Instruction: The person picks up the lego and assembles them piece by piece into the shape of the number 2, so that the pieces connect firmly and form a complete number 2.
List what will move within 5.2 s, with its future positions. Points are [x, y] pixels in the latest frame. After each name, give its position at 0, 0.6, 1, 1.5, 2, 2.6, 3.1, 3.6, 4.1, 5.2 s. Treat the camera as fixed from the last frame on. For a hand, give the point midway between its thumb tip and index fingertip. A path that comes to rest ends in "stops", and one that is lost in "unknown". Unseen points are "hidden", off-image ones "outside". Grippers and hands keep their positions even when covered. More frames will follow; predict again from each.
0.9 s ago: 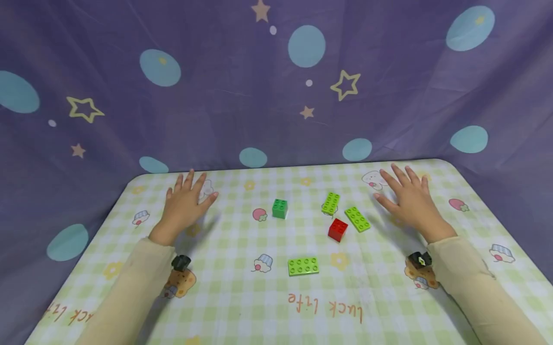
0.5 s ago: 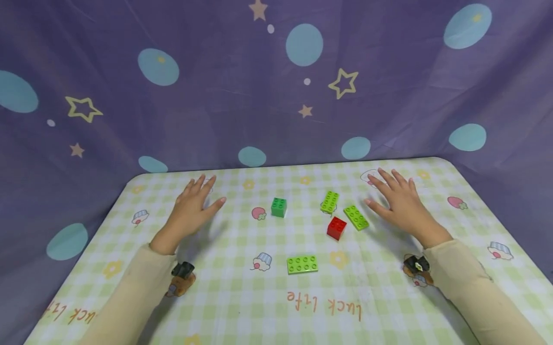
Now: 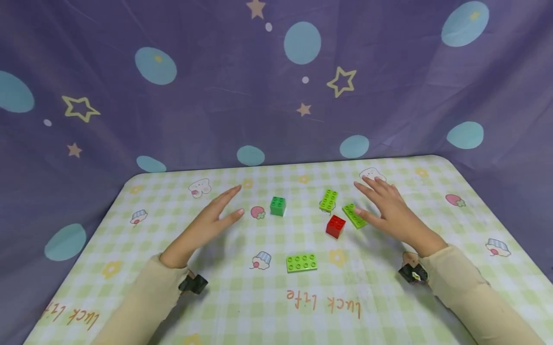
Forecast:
red square brick: [335, 226] [335, 226] [335, 226] [335, 226] [333, 226] [333, 227] [333, 227] [332, 229] [331, 229] [319, 243]
left hand: [235, 198] [263, 228] [273, 241] [284, 254] [285, 260] stops
right hand: [349, 198] [334, 214] [328, 221] [328, 222] [328, 226] [329, 228] [330, 229] [328, 230] [328, 231] [315, 243]

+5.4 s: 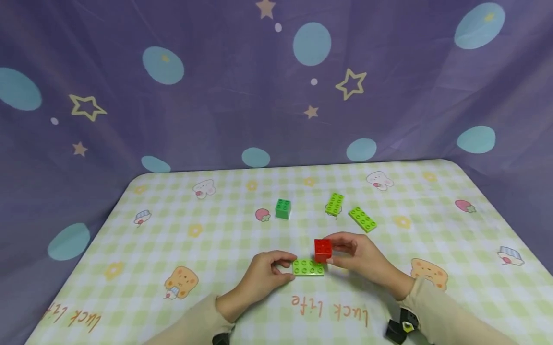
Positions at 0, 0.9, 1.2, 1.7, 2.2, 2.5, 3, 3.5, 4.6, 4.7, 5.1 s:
red square brick: [322, 250] [304, 260] [303, 259] stops
right hand: [318, 250] [299, 262] [298, 262] stops

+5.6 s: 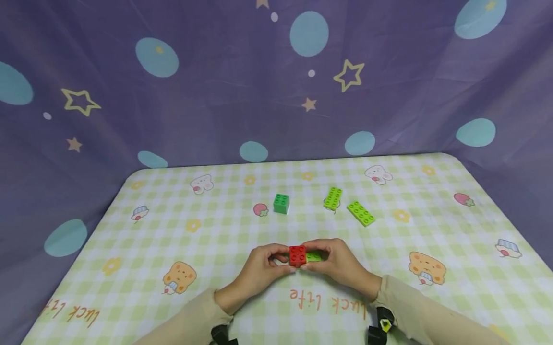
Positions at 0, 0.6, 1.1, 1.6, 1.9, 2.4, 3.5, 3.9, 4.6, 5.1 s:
right hand: [293, 257] [294, 256] [293, 256] [293, 258] [293, 258] [293, 257] [328, 229] [346, 217] [357, 207] [356, 210]

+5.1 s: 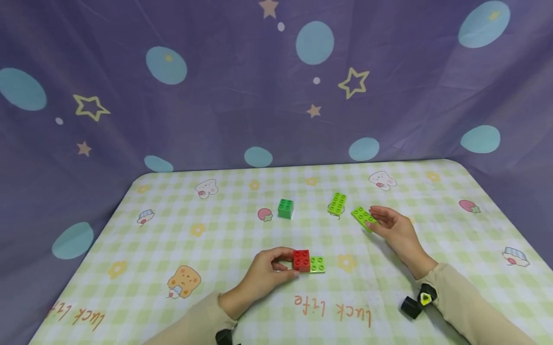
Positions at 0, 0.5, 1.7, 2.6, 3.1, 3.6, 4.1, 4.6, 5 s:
lime green flat plate: [365, 218] [365, 219] [360, 223] [332, 235] [317, 246] [311, 255] stops
right hand: [361, 215] [359, 219] [355, 220] [329, 233] [314, 245] [307, 252] stops

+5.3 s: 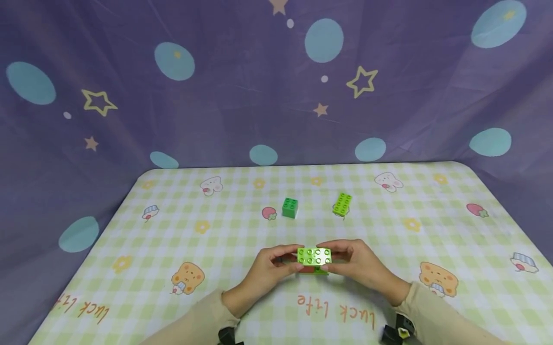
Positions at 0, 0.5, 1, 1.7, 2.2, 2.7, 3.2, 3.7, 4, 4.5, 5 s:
right hand: [312, 258] [313, 257] [313, 258] [315, 257] [316, 257] [315, 257] [316, 255] [325, 234] [313, 222] [297, 207] [287, 205]

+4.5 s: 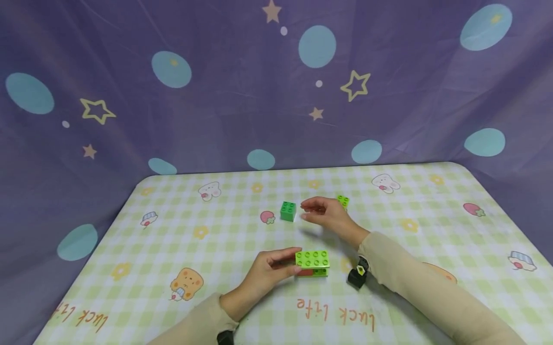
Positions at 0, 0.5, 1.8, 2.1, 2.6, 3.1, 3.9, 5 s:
dark green square brick: [288, 211] [288, 211] [297, 215] [311, 223] [323, 239] [322, 249] stops
right hand: [295, 210] [284, 209] [293, 214] [305, 222] [318, 237] [317, 248] [316, 251] [314, 254]

